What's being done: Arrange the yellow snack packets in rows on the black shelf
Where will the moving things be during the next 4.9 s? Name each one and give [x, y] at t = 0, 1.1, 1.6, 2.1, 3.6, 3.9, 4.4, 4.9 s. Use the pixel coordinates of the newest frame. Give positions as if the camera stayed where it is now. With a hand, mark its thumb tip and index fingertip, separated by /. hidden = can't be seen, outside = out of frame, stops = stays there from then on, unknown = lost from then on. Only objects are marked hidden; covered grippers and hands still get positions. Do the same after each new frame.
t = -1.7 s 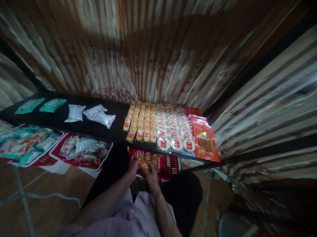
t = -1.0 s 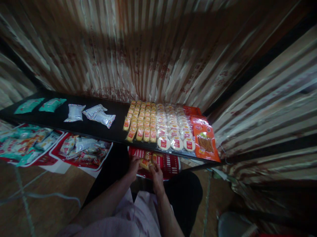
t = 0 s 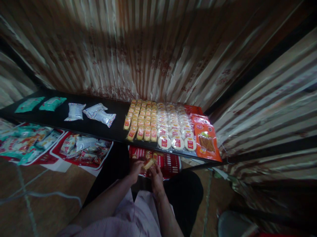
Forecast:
yellow snack packet with red label: [149, 165] [144, 164] [146, 159] [143, 153] [125, 128] stops
left hand: [143, 165]/[145, 163] [144, 160]/[147, 164] [145, 157]/[147, 158] [141, 157]/[140, 149] [124, 133]/[122, 127] [124, 133]/[123, 127] [125, 133]/[124, 129] [127, 136]/[129, 132]
right hand: [150, 166]/[154, 161] [150, 164]/[150, 161] [150, 162]/[151, 158] [143, 155]/[144, 154] [127, 135]/[125, 131] [132, 139]/[132, 132] stops

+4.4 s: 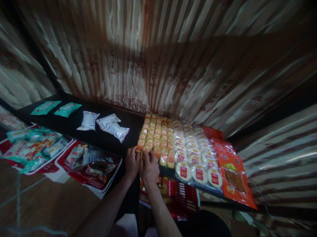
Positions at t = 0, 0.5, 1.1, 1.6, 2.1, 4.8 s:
left hand: [138, 153]/[138, 147] [141, 158]/[142, 152] [143, 158]/[144, 154] [142, 161]/[142, 157] [147, 182]/[150, 182] unknown
right hand: [144, 159]/[144, 151] [146, 159]/[146, 150] [147, 159]/[147, 151] [146, 164]/[145, 156] [151, 185]/[147, 178] unknown

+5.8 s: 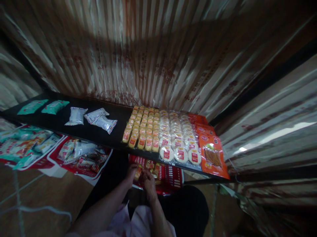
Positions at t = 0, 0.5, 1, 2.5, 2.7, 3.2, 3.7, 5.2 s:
yellow snack packet with red label: [137, 174] [141, 177] [141, 179] [142, 179] [142, 180] [142, 180] [142, 180] [138, 160]
left hand: [137, 169]/[137, 166] [142, 173]/[141, 173] [141, 173]/[142, 174] [139, 170]/[142, 171] [141, 172]/[142, 170] [139, 171]/[141, 174] [139, 170]/[141, 175] [135, 162]/[137, 162]
right hand: [143, 173]/[141, 171] [143, 181]/[144, 172] [142, 182]/[143, 174] [149, 178]/[147, 177] [148, 179]/[147, 181] [149, 179]/[146, 182] [150, 180]/[147, 183] [140, 166]/[141, 161]

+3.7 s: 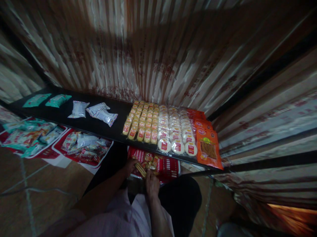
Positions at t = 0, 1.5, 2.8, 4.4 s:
yellow snack packet with red label: [141, 170] [137, 151] hidden [116, 126]
left hand: [139, 161]/[140, 165] [135, 152]/[137, 153] [120, 135]/[122, 132] [113, 127]/[114, 125]
right hand: [148, 169]/[145, 172] [139, 156]/[140, 151] [126, 141]/[128, 135] [118, 133]/[117, 127]

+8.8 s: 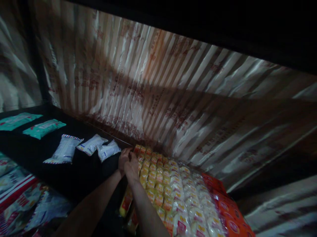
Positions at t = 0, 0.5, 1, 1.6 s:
right hand: [129, 158]/[128, 152] [123, 183]/[123, 173] [111, 226]/[105, 216] outside/[104, 234]

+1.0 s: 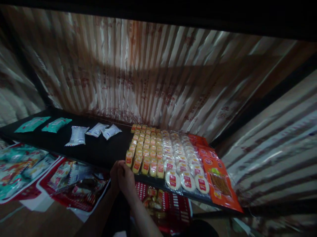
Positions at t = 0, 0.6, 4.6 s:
left hand: [121, 166]/[124, 163] [121, 175]/[126, 171] [144, 206]/[145, 202]
right hand: [121, 169]/[117, 165] [123, 179]/[118, 173] [156, 199]/[155, 196]

